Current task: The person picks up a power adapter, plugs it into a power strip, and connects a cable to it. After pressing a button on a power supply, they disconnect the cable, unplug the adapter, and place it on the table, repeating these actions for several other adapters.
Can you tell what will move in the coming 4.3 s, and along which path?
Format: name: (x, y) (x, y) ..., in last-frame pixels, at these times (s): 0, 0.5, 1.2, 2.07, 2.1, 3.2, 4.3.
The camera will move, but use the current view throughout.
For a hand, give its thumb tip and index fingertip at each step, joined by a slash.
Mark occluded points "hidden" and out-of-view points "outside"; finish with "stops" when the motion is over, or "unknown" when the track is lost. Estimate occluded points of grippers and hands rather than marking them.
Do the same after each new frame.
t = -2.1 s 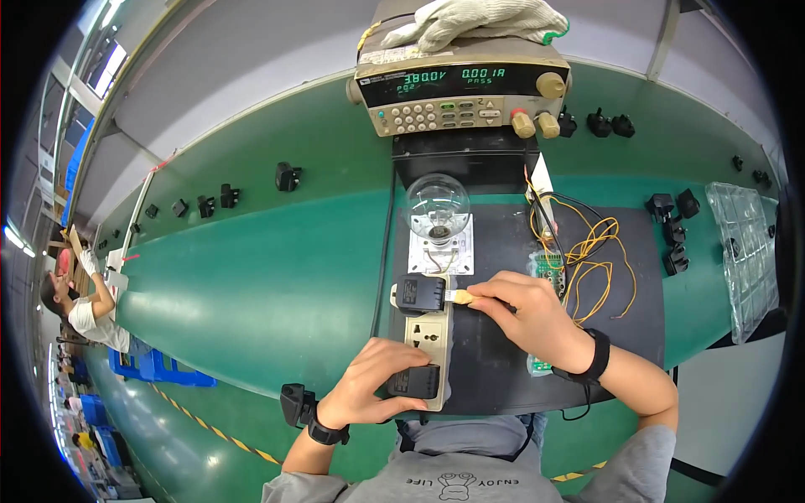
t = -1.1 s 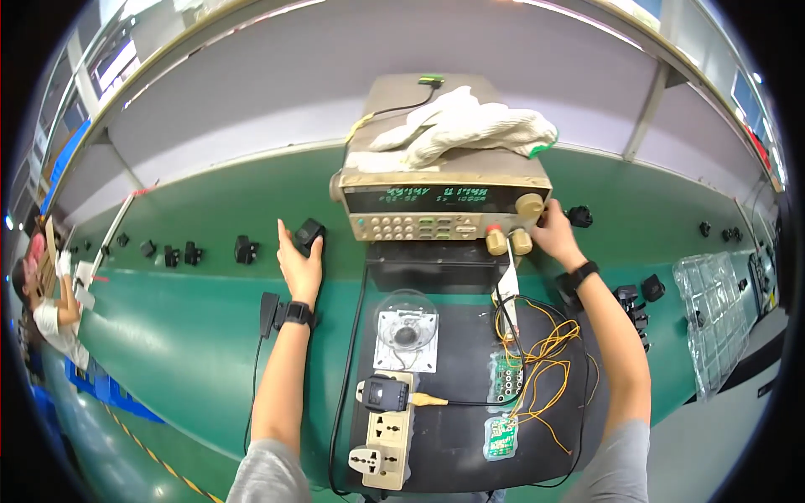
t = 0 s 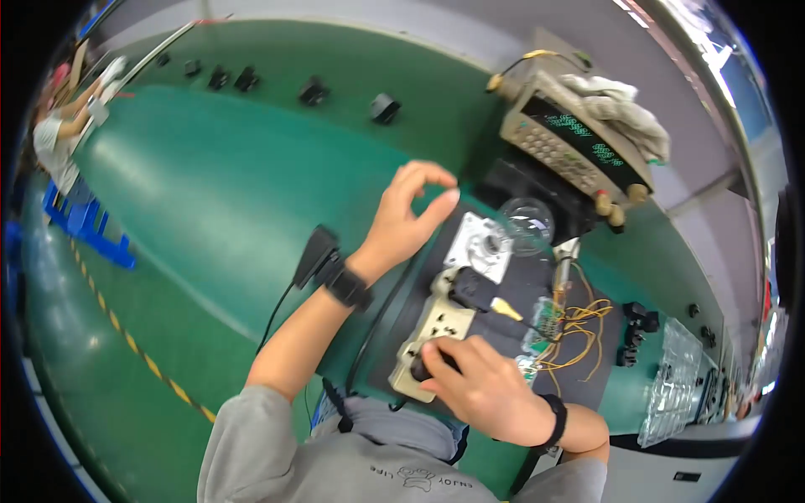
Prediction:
black power adapter: (474, 289) (471, 292) (409, 180) (390, 118) (396, 119) (370, 105) (370, 105)
black power adapter: (634, 311) (634, 311) (634, 311) (634, 311) (634, 311) (612, 285) (471, 286)
black test cable with yellow USB plug: (504, 308) (505, 329) (473, 381) stops
left hand: (453, 208)/(447, 189) (459, 320)/(474, 281) (423, 183)/(408, 169) (397, 119)/(373, 104) (398, 120)/(375, 104) (395, 122)/(354, 109) (413, 178)/(379, 159)
right hand: (433, 386)/(430, 353) (503, 345)/(512, 332) (475, 393)/(483, 377) (541, 326)/(553, 305) (563, 300)/(573, 280) (608, 303)/(618, 268) (478, 309)/(477, 271)

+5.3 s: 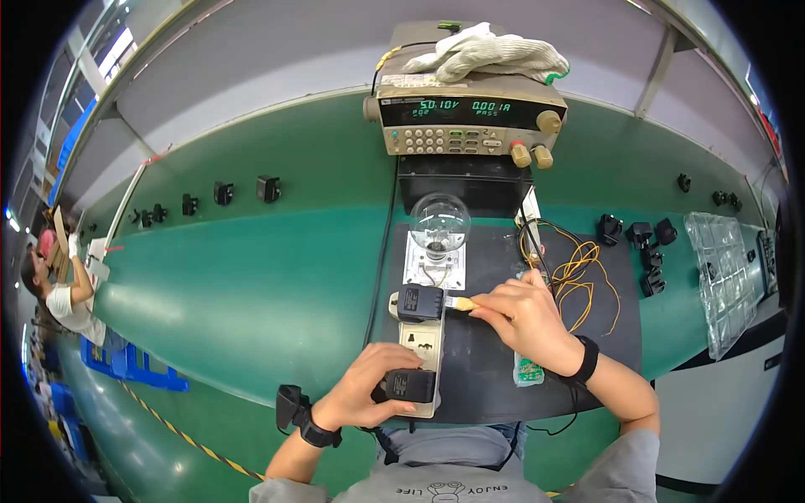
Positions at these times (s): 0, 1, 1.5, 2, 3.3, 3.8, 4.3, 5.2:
black power adapter: (410, 385) (338, 238) (264, 209) stops
black power adapter: (420, 302) (420, 302) (420, 302) (420, 302) (425, 298) (388, 292) (465, 335) (339, 177)
black power adapter: (609, 229) (609, 228) (616, 243) (522, 326) (406, 385) stops
black test cable with yellow USB plug: (462, 303) (457, 309) (457, 309) (457, 309) (453, 308) (452, 378) (446, 389) (448, 389)
left hand: (418, 408)/(417, 367) (332, 250)/(317, 224) (323, 196)/(283, 190) (330, 235)/(327, 231) (423, 324)/(425, 284) (389, 326)/(372, 261) (456, 363)/(456, 315) (349, 179)/(310, 157)
right hand: (478, 314)/(480, 303) (599, 234)/(620, 217) (606, 252)/(603, 230) (534, 349)/(512, 291) (470, 317)/(474, 302) (476, 380)/(476, 369) (462, 398)/(463, 385) (639, 298)/(652, 279)

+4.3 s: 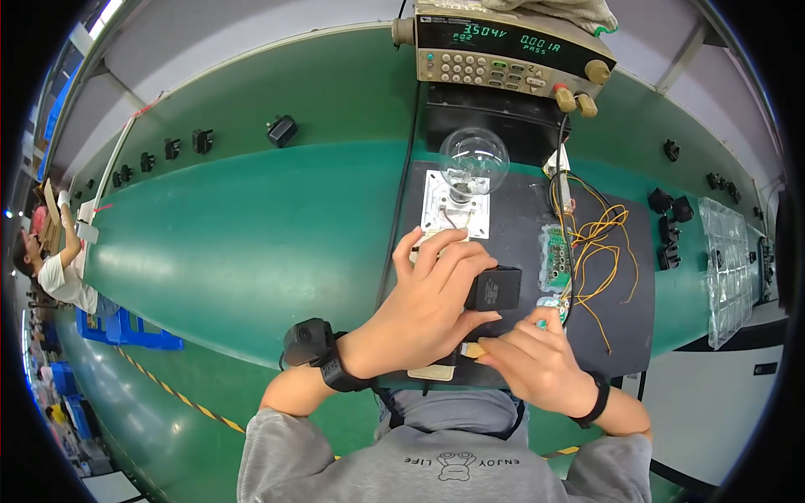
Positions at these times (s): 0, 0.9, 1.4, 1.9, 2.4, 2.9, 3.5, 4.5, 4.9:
black power adapter: (494, 289) (345, 114) (320, 90) stops
black power adapter: (431, 347) (431, 347) (431, 347) (431, 347) (431, 347) (431, 347) (422, 351) (362, 302) (334, 117)
black power adapter: (668, 259) (661, 254) (592, 270) (590, 281) (468, 260) (448, 244) (441, 254) stops
black test cable with yellow USB plug: (473, 351) (477, 352) (477, 352) (477, 352) (477, 352) (477, 352) (475, 353) (485, 260) (487, 263)
left hand: (482, 321)/(488, 266) (358, 115)/(315, 90) (334, 157)/(299, 145) (333, 172)/(311, 161) (353, 182)/(329, 169) (374, 174)/(345, 162) (446, 352)/(441, 297) (392, 309)/(364, 243) (332, 131)/(309, 113)
right hand: (486, 360)/(489, 346) (654, 269)/(668, 252) (605, 265)/(614, 229) (585, 311)/(586, 259) (480, 300)/(469, 231) (467, 274)/(433, 216) (500, 331)/(495, 291) (486, 272)/(483, 251) (565, 193)/(577, 170)

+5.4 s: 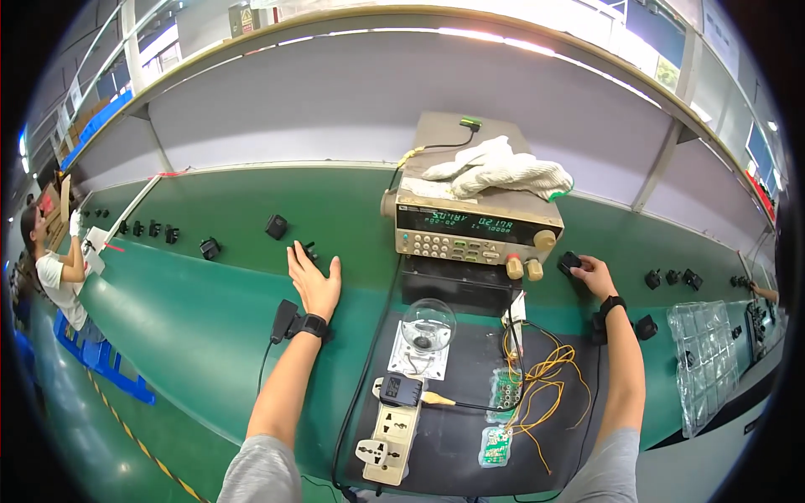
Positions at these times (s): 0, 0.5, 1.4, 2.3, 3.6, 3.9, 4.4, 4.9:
black power adapter: (401, 390) (401, 390) (401, 390) (398, 390) (449, 432) (349, 316) (338, 262) (282, 249)
black power adapter: (570, 264) (558, 259) (444, 434) (378, 456) hidden (383, 456) stops
black power adapter: (626, 351) (626, 351) (626, 351) (626, 351) (626, 351) (626, 351) (633, 351) (501, 386)
black test cable with yellow USB plug: (436, 399) (436, 399) (436, 399) (436, 399) (417, 464) stops
left hand: (333, 261)/(292, 242) (341, 260)/(340, 258) (342, 290)/(343, 284) (412, 404)/(419, 371) (438, 448)/(445, 407) (342, 326)/(326, 304) (342, 261)/(313, 247) (330, 291)/(296, 276)
right hand: (569, 279)/(580, 255) (550, 263)/(559, 251) (450, 457)/(447, 396) (405, 458)/(401, 421) (422, 471)/(418, 463) (566, 383)/(581, 359) (625, 356)/(645, 340) (508, 401)/(503, 365)

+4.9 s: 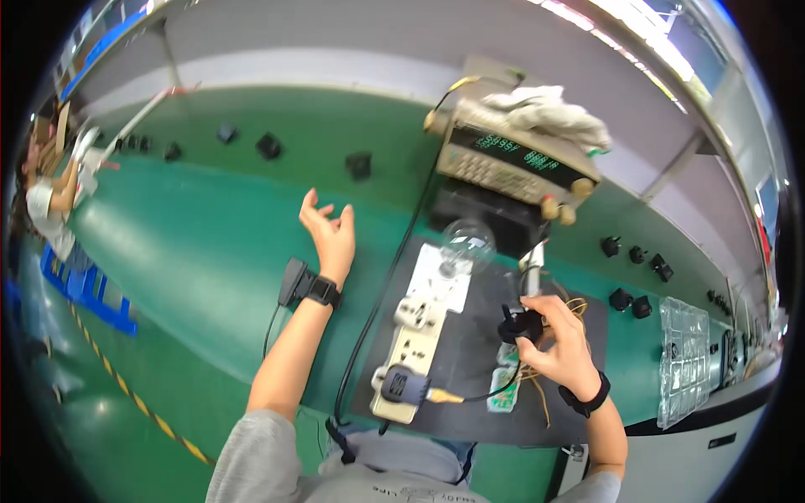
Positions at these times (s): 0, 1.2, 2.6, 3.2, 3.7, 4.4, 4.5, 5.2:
black power adapter: (404, 386) (404, 386) (392, 393) (385, 391) (337, 179) (305, 160) stops
black power adapter: (521, 327) (425, 312) stops
black power adapter: (611, 246) (611, 246) (611, 246) (611, 246) (564, 232) (617, 276) (593, 297) (400, 391)
black test cable with yellow USB plug: (443, 396) (443, 396) (462, 329) (460, 324) (463, 330) stops
left hand: (348, 208)/(314, 189) (351, 224)/(330, 210) (398, 419)/(404, 378) (396, 420)/(393, 372) (346, 186)/(328, 162) (323, 188)/(289, 174) (331, 193)/(298, 177) (340, 216)/(316, 207)
right hand: (527, 343)/(528, 304) (438, 331)/(424, 295) (471, 340)/(473, 331) (459, 339)/(463, 327) (560, 243)/(560, 218) (626, 257)/(613, 260) (580, 304)/(582, 282) (429, 415)/(412, 349)

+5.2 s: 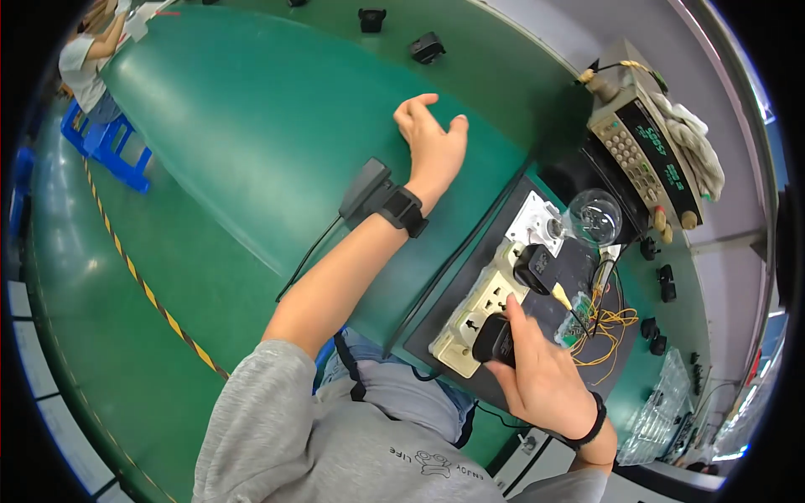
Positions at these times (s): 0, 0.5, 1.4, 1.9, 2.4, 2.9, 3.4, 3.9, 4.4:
black power adapter: (537, 269) (537, 269) (537, 269) (537, 269) (540, 268) (579, 245) (566, 335) (479, 113) (486, 71)
black power adapter: (496, 341) (513, 340) (494, 359) (492, 344) stops
black power adapter: hidden hidden hidden hidden (671, 271) (671, 271) (671, 271) (641, 239) (643, 235)
black test cable with yellow USB plug: (561, 296) (561, 296) (561, 296) (561, 296) (559, 296) (504, 367) (501, 360) stops
left hand: (459, 122)/(433, 102) (499, 139)/(475, 113) (504, 149)/(484, 127) (502, 152)/(484, 133) (523, 293)/(543, 260) (557, 272)/(575, 207) (539, 357)/(577, 314) (477, 119)/(466, 99) (481, 76)/(462, 44)
right hand: (495, 370)/(515, 296) (505, 369)/(537, 310) (483, 393)/(517, 330) (482, 379)/(510, 318) (543, 315)/(566, 289) (506, 382)/(520, 367) (500, 377)/(515, 360) (618, 245)/(643, 218) (629, 236)/(638, 228)

